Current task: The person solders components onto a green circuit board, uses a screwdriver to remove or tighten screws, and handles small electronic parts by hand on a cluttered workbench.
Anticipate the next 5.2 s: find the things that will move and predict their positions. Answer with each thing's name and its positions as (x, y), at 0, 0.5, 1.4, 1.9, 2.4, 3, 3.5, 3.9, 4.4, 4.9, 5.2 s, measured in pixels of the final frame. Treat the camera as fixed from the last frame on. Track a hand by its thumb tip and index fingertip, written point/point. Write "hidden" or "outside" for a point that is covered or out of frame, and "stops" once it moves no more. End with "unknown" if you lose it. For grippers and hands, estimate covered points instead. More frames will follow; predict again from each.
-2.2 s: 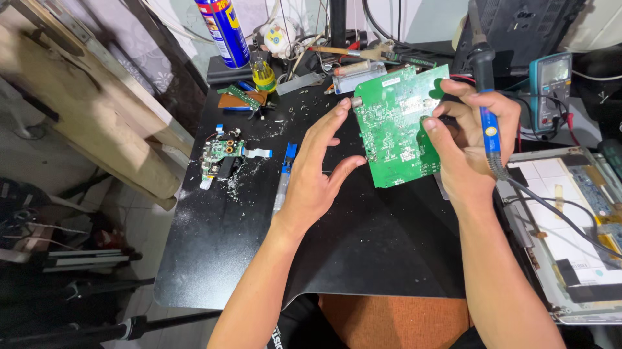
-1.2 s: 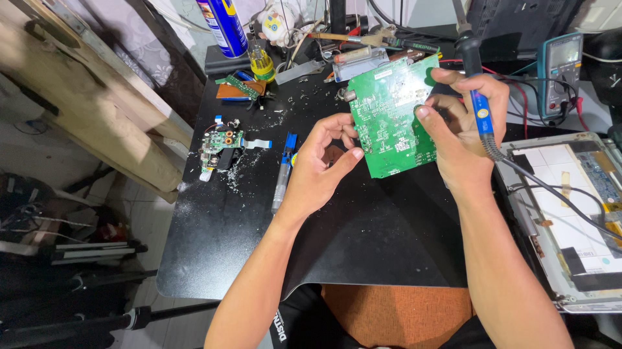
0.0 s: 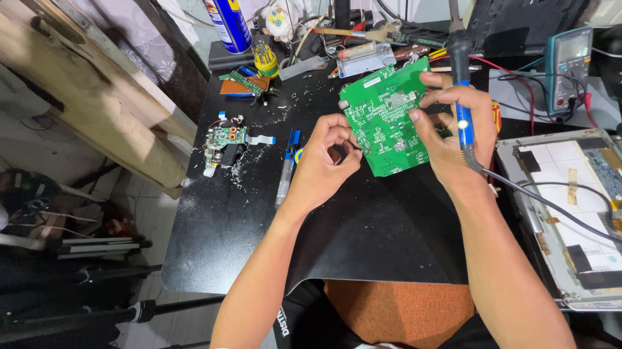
large green circuit board: (389, 117) (386, 124) (385, 123) (392, 121) (392, 120) (388, 124) (385, 124) (383, 125) (383, 126) (386, 128) (384, 137)
blue-handled soldering iron: (461, 87) (455, 84) (454, 82) (462, 80) (466, 82) (457, 87) (451, 87) (448, 85) (446, 85) (450, 88) (432, 98)
left hand: (360, 156)/(352, 128) (364, 160)/(355, 121) (363, 158)/(353, 122) (367, 157)/(362, 117) (367, 160)/(362, 118) (367, 162)/(360, 122) (364, 162)/(356, 127) (363, 160)/(354, 132) (362, 160)/(353, 134) (361, 158)/(359, 124) (368, 166)/(363, 132)
right hand: (413, 113)/(443, 98) (408, 115)/(442, 90) (406, 110)/(440, 89) (416, 108)/(450, 90) (416, 108)/(452, 92) (411, 113)/(443, 96) (409, 112)/(438, 97) (406, 114)/(434, 96) (404, 114)/(432, 95) (410, 112)/(437, 90) (399, 120)/(419, 98)

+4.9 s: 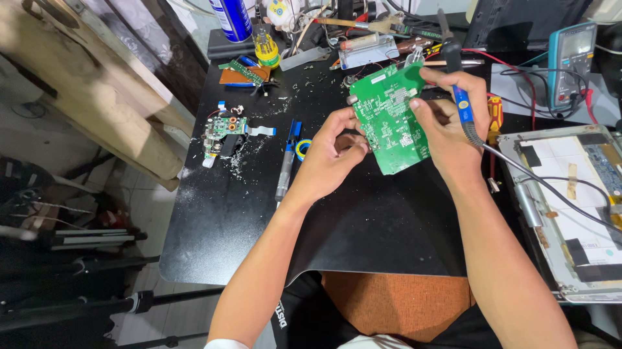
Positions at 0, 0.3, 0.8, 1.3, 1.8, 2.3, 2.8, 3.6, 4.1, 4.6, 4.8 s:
large green circuit board: (391, 119) (388, 129) (383, 141) stops
blue-handled soldering iron: (457, 80) (437, 90) (413, 114) (443, 93) (448, 105) (442, 112) (433, 114) stops
left hand: (365, 149)/(364, 115) (370, 158)/(366, 124) (365, 164)/(358, 137) (368, 155)/(360, 134) (368, 155)/(360, 133) (367, 155)/(358, 133) (366, 157)/(356, 135) (367, 157)/(360, 134) (368, 159)/(365, 148) (367, 158)/(358, 135) (369, 158)/(364, 140)
right hand: (415, 103)/(444, 81) (403, 112)/(424, 90) (402, 121)/(402, 114) (473, 88)/(445, 87) (465, 95)/(444, 101) (454, 97)/(437, 109) (443, 98)/(427, 113) stops

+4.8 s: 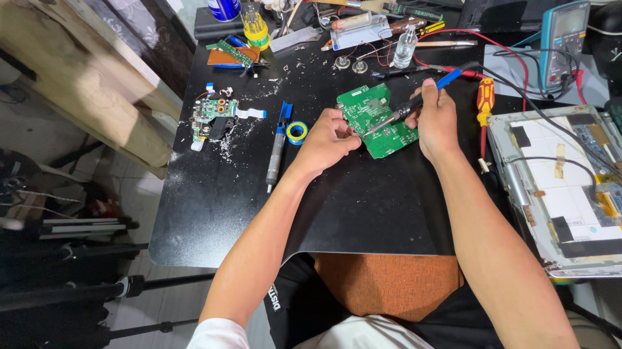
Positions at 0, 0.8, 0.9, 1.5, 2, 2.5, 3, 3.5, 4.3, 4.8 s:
left hand: (361, 141)/(355, 123) (360, 142)/(346, 120) (360, 142)/(346, 120) (358, 141)/(348, 120) (362, 142)/(345, 119) stops

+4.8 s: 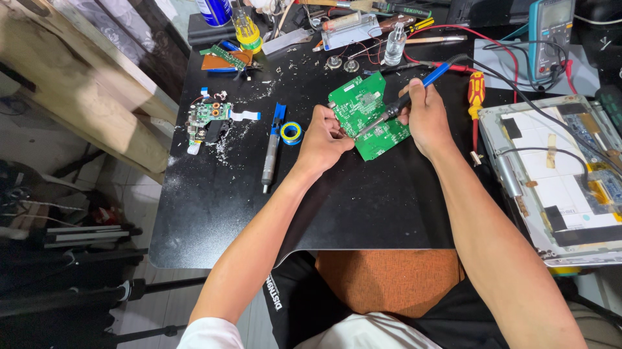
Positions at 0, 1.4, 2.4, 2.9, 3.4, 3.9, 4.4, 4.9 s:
right hand: (415, 79)/(405, 96) (416, 79)/(404, 96) (428, 77)/(414, 90) (433, 77)/(419, 89) (432, 77)/(420, 90) (428, 80)/(416, 92) (427, 80)/(415, 91) (425, 80)/(411, 94)

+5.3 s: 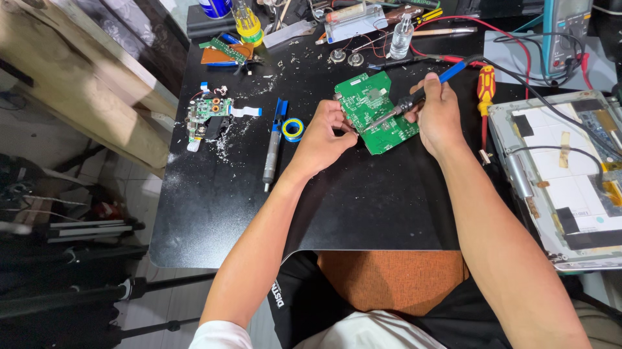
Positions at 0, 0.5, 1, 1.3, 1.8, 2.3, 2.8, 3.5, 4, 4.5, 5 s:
large green circuit board: (373, 113) (371, 114) (371, 115) (370, 115) (372, 114) (373, 114) (373, 112) (373, 112) (373, 110) (384, 117) (392, 119)
blue-handled soldering iron: (425, 90) (424, 91) (423, 91) (420, 90) (421, 90) (422, 90) (422, 88) (423, 88) (433, 74) (441, 72) (451, 63)
left hand: (355, 138)/(348, 109) (355, 137)/(346, 112) (358, 136)/(344, 114) (358, 137)/(344, 115) (358, 139)/(344, 116) (358, 139)/(344, 115) (357, 139)/(343, 115) (357, 138)/(345, 114) (350, 118)/(347, 99) (369, 116)/(346, 103) (372, 119)/(359, 101)
right hand: (434, 73)/(420, 87) (430, 75)/(420, 88) (429, 74)/(418, 90) (425, 76)/(415, 90) (427, 75)/(416, 91) (428, 75)/(417, 91) (428, 74)/(418, 92) (428, 73)/(417, 91) (446, 62)/(435, 71) (461, 59)/(434, 55) (476, 52)/(447, 39)

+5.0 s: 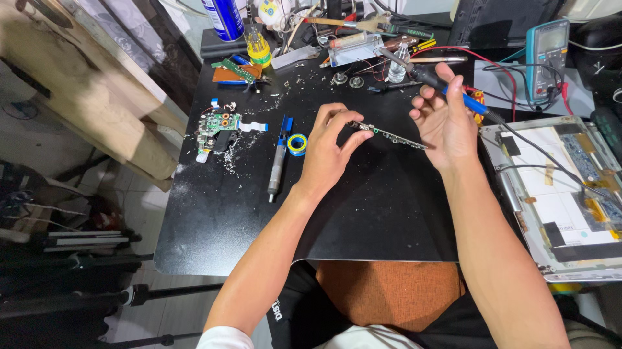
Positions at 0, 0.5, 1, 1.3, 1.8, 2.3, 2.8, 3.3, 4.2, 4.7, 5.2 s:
large green circuit board: (389, 136) (391, 134) (390, 133) (386, 131) (380, 128) (373, 136) (374, 143) (373, 144) (378, 147) (380, 149) (477, 158)
blue-handled soldering iron: (442, 87) (443, 88) (442, 88) (443, 88) (447, 93) (441, 109) (425, 115) (420, 117) (448, 100) (621, 81) outside
left hand: (370, 135)/(359, 119) (368, 135)/(357, 119) (367, 131)/(355, 118) (366, 130)/(354, 116) (357, 138)/(352, 130) (340, 138)/(342, 133) (341, 139)/(343, 132) (340, 137)/(345, 125) (335, 143)/(346, 132) (337, 142)/(354, 128) outside
right hand: (463, 78)/(438, 66) (458, 78)/(437, 67) (457, 77)/(436, 67) (456, 77)/(436, 67) (452, 82)/(438, 88) (439, 94)/(434, 114) (421, 104)/(418, 121) (412, 108)/(408, 124) (451, 81)/(440, 104) outside outside

